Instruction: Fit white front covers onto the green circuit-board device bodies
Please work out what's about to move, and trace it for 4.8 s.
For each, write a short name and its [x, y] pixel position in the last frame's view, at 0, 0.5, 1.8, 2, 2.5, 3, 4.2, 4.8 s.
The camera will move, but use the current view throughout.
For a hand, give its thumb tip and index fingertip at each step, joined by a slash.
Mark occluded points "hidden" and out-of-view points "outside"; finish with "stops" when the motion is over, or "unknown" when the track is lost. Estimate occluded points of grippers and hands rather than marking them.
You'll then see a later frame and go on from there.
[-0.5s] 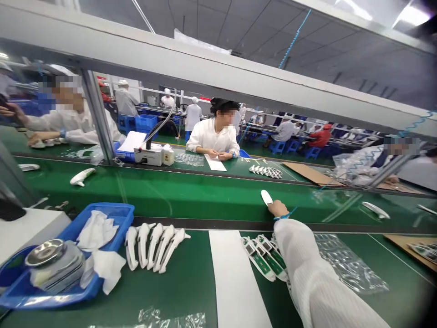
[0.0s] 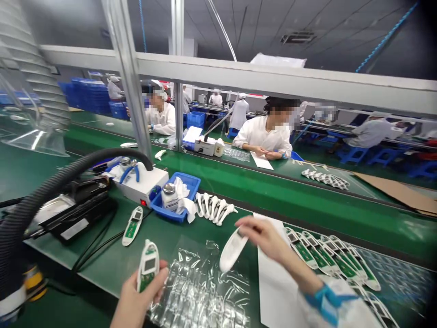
device body with green circuit board: [147, 268] hidden outside outside outside outside outside outside
white front cover: [233, 250] hidden outside outside outside outside outside outside
small clear display lens: hidden [182, 270] [160, 302] [159, 303] hidden hidden hidden hidden
right hand: [242, 226]/[238, 226] [186, 264]/[186, 271] [164, 300]/[172, 309] [162, 303]/[171, 312] outside outside outside outside

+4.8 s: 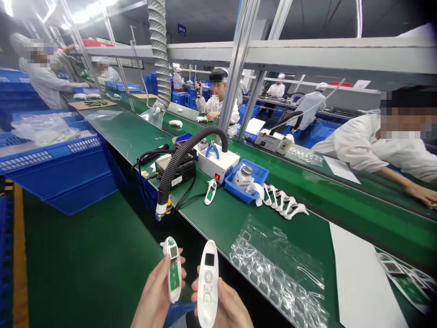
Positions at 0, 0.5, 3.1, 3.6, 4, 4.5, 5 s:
device body with green circuit board: [173, 270] [188, 270] hidden hidden hidden hidden hidden
white front cover: [208, 283] hidden hidden hidden hidden [264, 293] [262, 293]
left hand: [172, 253]/[180, 250] [191, 253]/[195, 252] unknown

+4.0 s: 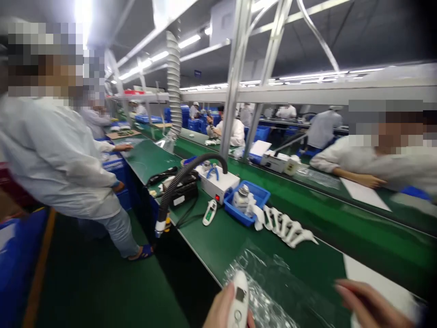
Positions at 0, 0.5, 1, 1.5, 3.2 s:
white front cover: hidden [246, 322] [245, 322] [245, 322] [297, 270]

